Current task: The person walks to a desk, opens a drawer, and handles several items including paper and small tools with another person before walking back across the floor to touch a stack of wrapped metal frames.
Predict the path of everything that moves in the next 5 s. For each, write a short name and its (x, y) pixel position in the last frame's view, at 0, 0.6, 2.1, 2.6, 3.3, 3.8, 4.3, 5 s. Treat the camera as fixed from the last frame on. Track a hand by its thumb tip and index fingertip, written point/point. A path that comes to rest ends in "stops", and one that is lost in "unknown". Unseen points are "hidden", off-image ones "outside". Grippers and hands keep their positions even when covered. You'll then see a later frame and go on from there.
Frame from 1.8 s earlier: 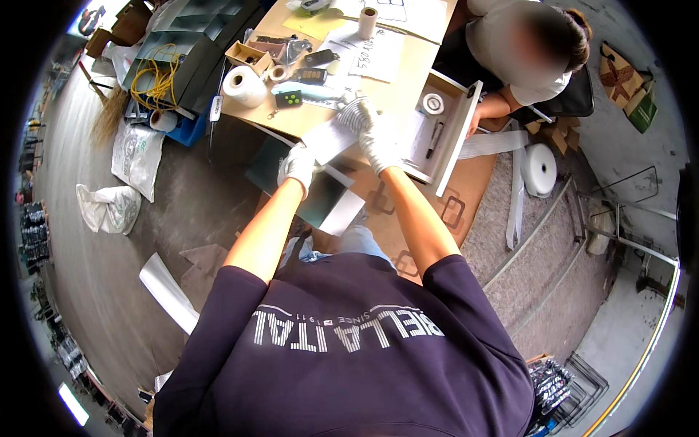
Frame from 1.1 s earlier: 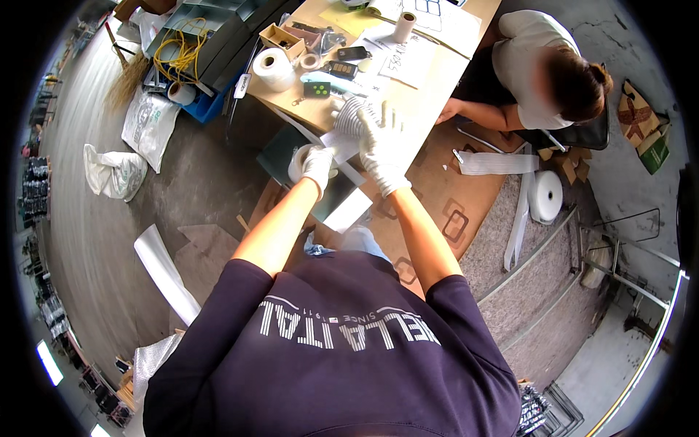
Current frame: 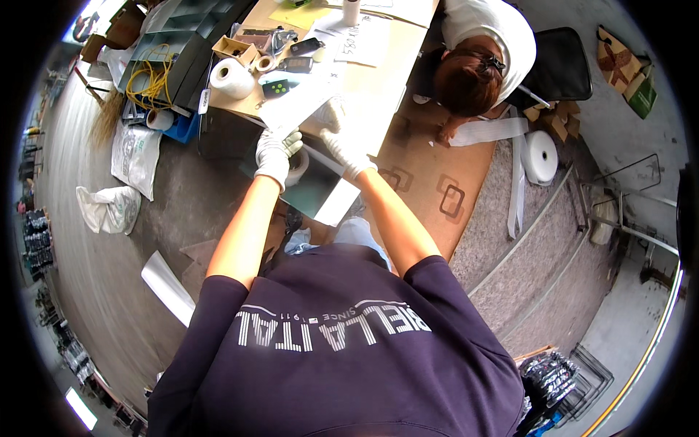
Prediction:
roll of white printed labels: (319, 107) (338, 89) (328, 110) stops
left hand: (281, 125)/(285, 121) (299, 123)/(302, 120) (380, 147)/(380, 143) (114, 275)/(101, 250) (212, 299)/(215, 286) (260, 268)/(267, 253) (310, 248)/(317, 234) (240, 324)/(240, 313)
right hand: (326, 131)/(333, 101) (352, 121)/(357, 95) (378, 141)/(383, 130) (89, 300)/(61, 225) (248, 275)/(241, 254) (410, 194)/(402, 194) (428, 185)/(427, 205) (248, 244)/(259, 260)

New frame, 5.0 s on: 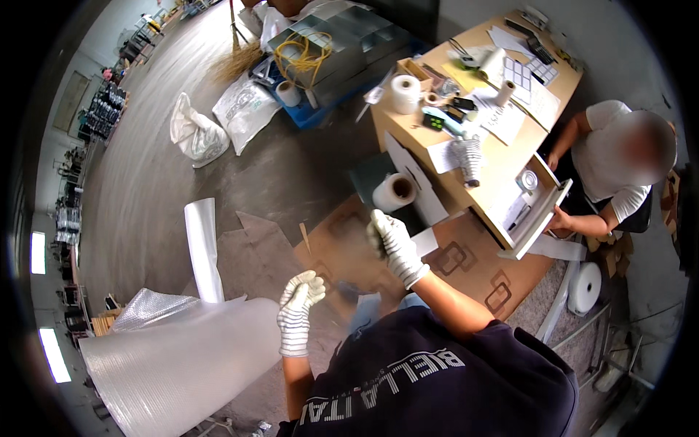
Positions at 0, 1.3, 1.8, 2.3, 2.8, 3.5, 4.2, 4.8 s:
left hand: (302, 283)/(309, 274) (173, 153)/(183, 156) (159, 147)/(166, 143) (125, 148)/(128, 149) (117, 186)/(115, 192) (106, 149)/(107, 151) (97, 167)/(99, 169) (96, 146)/(98, 145)
right hand: (377, 212)/(374, 233) (218, 98)/(218, 111) (188, 122)/(188, 120) (155, 104)/(157, 100) (143, 99)/(145, 99) (107, 142)/(108, 142) (108, 121)/(109, 125) (106, 114)/(110, 119)

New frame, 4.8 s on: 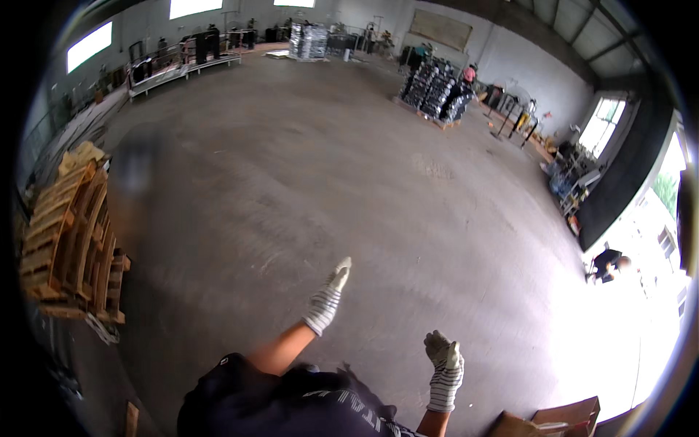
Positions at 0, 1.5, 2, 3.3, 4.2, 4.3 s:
left hand: (338, 272)/(349, 262) (447, 131)/(450, 139) (453, 128)/(454, 133) (499, 134)/(499, 136) (489, 117)/(490, 120) (490, 118)/(491, 120)
right hand: (458, 345)/(437, 336) (484, 168)/(478, 171) (491, 145)/(485, 147) (510, 138)/(507, 140) (504, 129)/(502, 130) (504, 130)/(501, 131)

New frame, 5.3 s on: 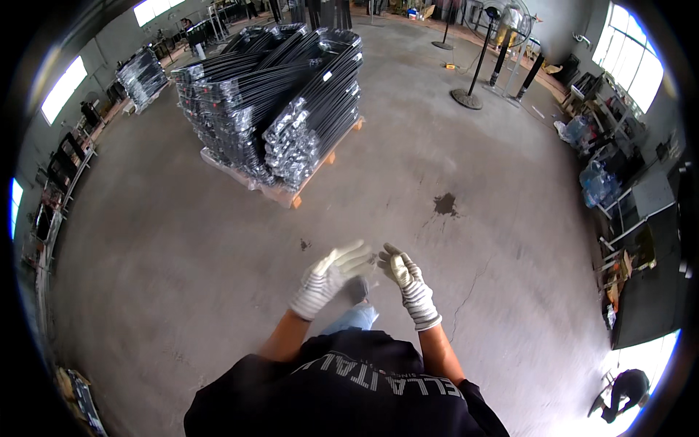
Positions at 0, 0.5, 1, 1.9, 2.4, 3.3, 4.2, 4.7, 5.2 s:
white striped work glove: hidden (396, 156) (390, 76) (364, 48) (336, 46) stops
left hand: (338, 251)/(361, 245) (401, 125)/(420, 126) (399, 55)/(405, 55) (341, 25)/(344, 26) (333, 13)/(334, 14) (334, 4)/(331, 5) (322, 19)/(321, 17) (320, 48)/(321, 50) (325, 52)/(328, 54)
right hand: (398, 256)/(388, 248) (435, 124)/(425, 125) (405, 70)/(391, 70) (363, 32)/(358, 35) (332, 34)/(329, 37) (334, 32)/(330, 35) (335, 30)/(330, 33) (340, 33)/(336, 33) (340, 39)/(337, 35)

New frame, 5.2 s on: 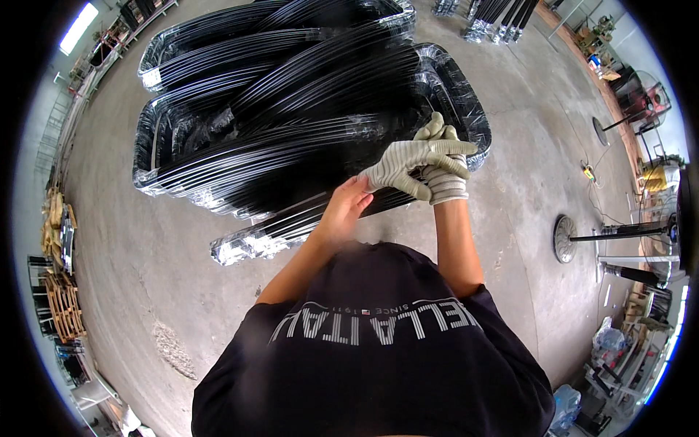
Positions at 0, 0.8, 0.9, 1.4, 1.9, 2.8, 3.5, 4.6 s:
white striped work glove: (410, 164) (338, 152) (350, 151) (374, 156) (391, 146) (374, 155) (389, 144) (362, 116)
left hand: (362, 177)/(373, 176) (344, 148)/(368, 140) (353, 155)/(371, 146) (375, 175)/(374, 170) (398, 151)/(415, 150) (379, 169)/(391, 159) (373, 158)/(384, 149) (349, 85)/(379, 72)
right hand: (444, 132)/(442, 122) (353, 170)/(365, 163) (362, 165)/(365, 155) (359, 180)/(364, 173) (369, 171)/(375, 172) (359, 179)/(375, 163) (388, 146)/(391, 135) (362, 164)/(364, 159)

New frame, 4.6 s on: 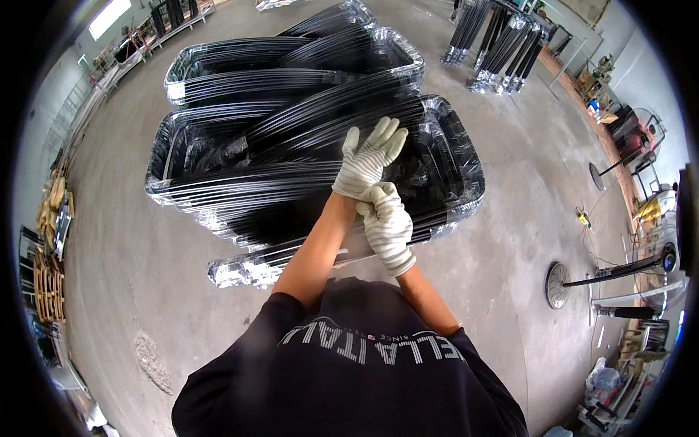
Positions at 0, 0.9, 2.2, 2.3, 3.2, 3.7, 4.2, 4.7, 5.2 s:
left hand: (358, 130)/(385, 121) (330, 153)/(329, 148) (365, 209)/(366, 200) (361, 214)/(357, 202) (360, 249)/(361, 220) (356, 249)/(361, 221) (356, 250)/(362, 222) (364, 249)/(369, 221) (399, 240)/(395, 214)
right hand: (363, 204)/(365, 199) (327, 240)/(331, 236) (362, 210)/(364, 208) (378, 205)/(385, 199) (374, 241)/(379, 214) (374, 246)/(378, 216) (366, 252)/(370, 221) (367, 265)/(370, 251) (428, 259)/(427, 249)

